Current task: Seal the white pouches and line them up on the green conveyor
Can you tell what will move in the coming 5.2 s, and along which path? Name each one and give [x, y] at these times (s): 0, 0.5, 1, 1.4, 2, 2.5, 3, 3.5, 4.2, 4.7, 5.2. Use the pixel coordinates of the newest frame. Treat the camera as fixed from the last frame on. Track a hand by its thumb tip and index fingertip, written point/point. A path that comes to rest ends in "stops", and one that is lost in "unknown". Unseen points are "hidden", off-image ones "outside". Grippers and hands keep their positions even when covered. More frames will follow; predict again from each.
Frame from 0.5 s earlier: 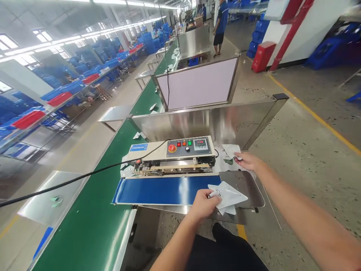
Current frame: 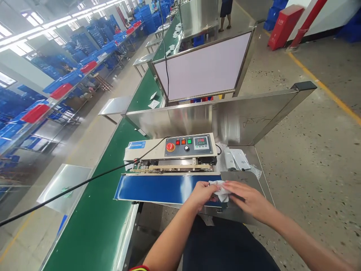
white pouch: [230, 160] [230, 160] [230, 160] [230, 160] [230, 160] [230, 160] [230, 160] [230, 160] [235, 185] [209, 180] [119, 183]
white pouch: [219, 188] [214, 188] [221, 189] [226, 186] [205, 180] [114, 172] stops
white pouch: [222, 193] [245, 216] [237, 214] [246, 201] [226, 190] [224, 186] [211, 181] [121, 172] stops
left hand: [222, 184]/[219, 191] [211, 183]/[209, 185] [216, 183]/[218, 178] [218, 177]/[219, 183] [193, 177]/[194, 177] [214, 179]/[220, 187] [202, 170]/[206, 178] [200, 184]/[203, 182] [227, 179]/[230, 189] [197, 172]/[200, 176] [204, 184]/[207, 181]
right hand: [231, 197]/[222, 188] [237, 194]/[232, 193] [225, 190]/[223, 192] [237, 182]/[237, 186] [221, 174]/[224, 182] [228, 183]/[229, 186] [214, 173]/[216, 177] [250, 158]/[253, 162] [239, 181]/[243, 185] [223, 164]/[226, 170] [239, 156]/[244, 159]

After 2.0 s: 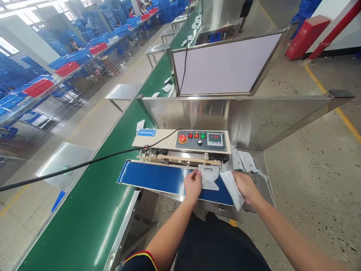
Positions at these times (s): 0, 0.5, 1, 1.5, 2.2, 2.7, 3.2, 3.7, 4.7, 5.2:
white pouch: [247, 161] [247, 161] [247, 161] [247, 161] [247, 161] [247, 161] [244, 158] [246, 185] [131, 152] [131, 152]
white pouch: [236, 159] [236, 159] [236, 159] [236, 159] [242, 184] [212, 177] [121, 167] stops
white pouch: [209, 176] [119, 156] stops
white pouch: [232, 188] [229, 184] [215, 178] [126, 157] stops
white pouch: [89, 234] [89, 234] [89, 234] [89, 234] [89, 234] [89, 234] [89, 234] [89, 234] [89, 234] [89, 207]
left hand: [200, 171]/[199, 172] [222, 175]/[226, 185] [209, 166]/[211, 175] [208, 178]/[209, 177] [236, 177]/[236, 187] [205, 167]/[206, 171] [212, 179]/[214, 176] [237, 179]/[241, 181] [130, 195]/[135, 194] [109, 200]/[111, 200]
right hand: [229, 172]/[230, 180] [237, 181]/[235, 185] [221, 170]/[222, 175] [257, 161]/[261, 165] [249, 181]/[250, 185] [231, 163]/[232, 169] [248, 157]/[254, 161] [254, 181]/[252, 185] unknown

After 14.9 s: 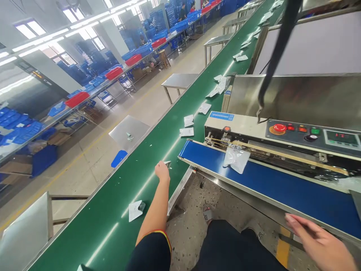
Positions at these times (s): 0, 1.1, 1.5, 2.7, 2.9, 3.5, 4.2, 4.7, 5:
white pouch: [166, 163] outside outside [187, 134] stops
white pouch: [135, 210] [135, 210] [135, 210] [154, 180] [153, 178] [326, 220] [357, 203] [308, 183] [282, 175]
left hand: [167, 161]/[168, 165] [355, 191]/[343, 194] [312, 181]/[318, 190] [160, 179]/[160, 178] [159, 179]/[158, 173] [307, 192]/[294, 188] [342, 184]/[326, 193] [301, 166]/[294, 172] [224, 171]/[221, 170]
right hand: [287, 211]/[286, 218] outside/[360, 206] outside/[356, 199] [286, 209]/[286, 211] [287, 212]/[286, 212] [301, 208]/[289, 200] outside [329, 176]/[324, 180] [327, 206]/[325, 208]

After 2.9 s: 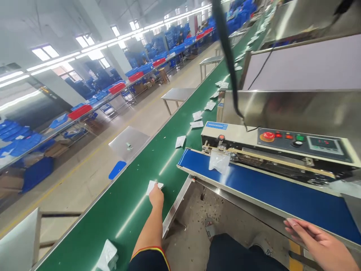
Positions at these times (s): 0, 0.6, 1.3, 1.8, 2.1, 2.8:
white pouch: [153, 187] [309, 219] [351, 208] [305, 190] [280, 183] [280, 183]
white pouch: [107, 256] [107, 256] [107, 256] [107, 256] [107, 256] [141, 208]
left hand: [159, 189]/[158, 183] [300, 196]/[289, 193] [337, 190]/[324, 200] [297, 173]/[291, 179] [224, 179]/[221, 178] [145, 212]/[146, 213]
right hand: [287, 220]/[287, 221] [297, 212]/[286, 205] outside [324, 182]/[321, 187] [326, 213]/[325, 215] [251, 225]/[254, 224]

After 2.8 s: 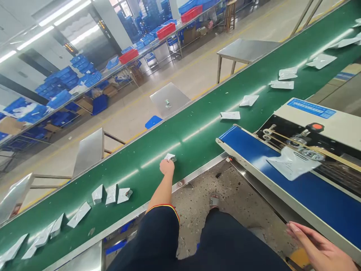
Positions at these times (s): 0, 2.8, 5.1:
white pouch: [170, 157] [284, 162] [284, 162]
white pouch: [124, 195] [160, 172] [287, 162]
white pouch: [111, 194] [111, 194] [162, 166]
left hand: [170, 161]/[171, 162] [162, 177]/[164, 174] [168, 168]/[170, 169]

